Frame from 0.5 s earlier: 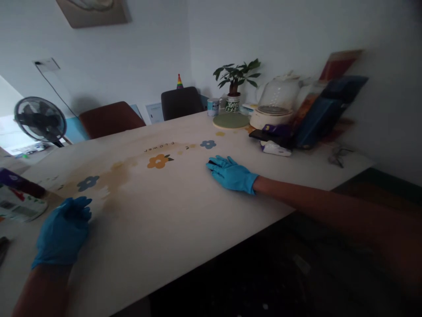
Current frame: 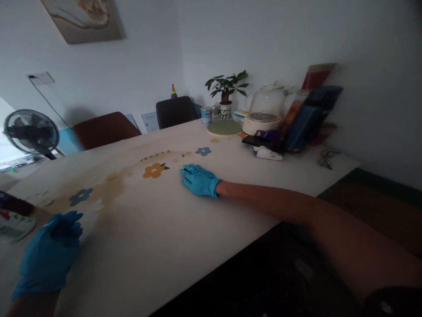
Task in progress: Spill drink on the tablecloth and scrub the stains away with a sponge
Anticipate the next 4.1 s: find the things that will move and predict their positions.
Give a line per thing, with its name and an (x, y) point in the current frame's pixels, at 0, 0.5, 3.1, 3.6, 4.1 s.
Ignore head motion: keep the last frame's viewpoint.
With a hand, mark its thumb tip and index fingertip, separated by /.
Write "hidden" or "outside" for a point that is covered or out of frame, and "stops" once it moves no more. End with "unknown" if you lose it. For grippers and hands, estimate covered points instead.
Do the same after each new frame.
black sponge: (187, 168) (168, 164) (152, 165) (158, 199) (135, 195)
right hand: (182, 181)/(180, 171) (169, 165)/(165, 158) (151, 167)/(146, 165) (161, 205)/(151, 197) (136, 200)/(128, 194)

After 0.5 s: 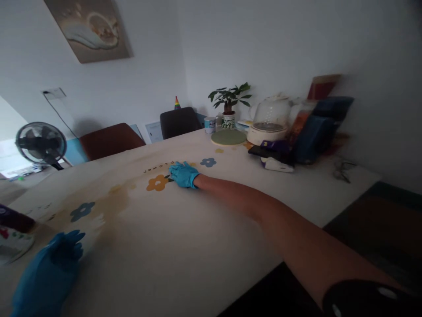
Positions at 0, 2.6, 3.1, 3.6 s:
black sponge: (171, 176) (155, 177) (161, 215) (136, 210)
right hand: (172, 177)/(169, 170) (155, 180)/(149, 177) (164, 222)/(154, 212) (138, 215)/(130, 209)

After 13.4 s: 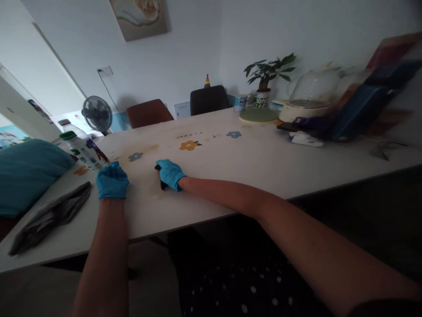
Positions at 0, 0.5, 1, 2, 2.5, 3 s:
black sponge: (162, 178) (149, 194) (213, 166) (206, 162) (202, 161) (236, 149)
right hand: (159, 176)/(154, 168) (142, 185)/(138, 180) (210, 155)/(204, 151) (145, 183)/(142, 178) (196, 154)/(193, 150) (244, 128)/(236, 131)

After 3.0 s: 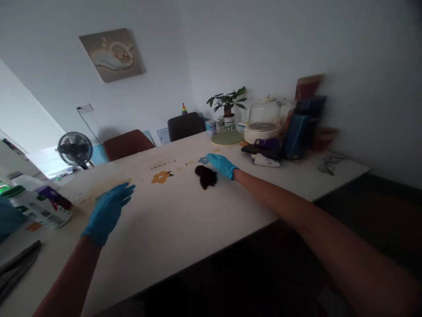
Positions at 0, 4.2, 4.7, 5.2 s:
black sponge: (206, 176) (169, 173) (117, 182) hidden
left hand: (126, 201)/(126, 188) (167, 176)/(171, 170) (115, 183)/(119, 176) (79, 220)/(83, 217)

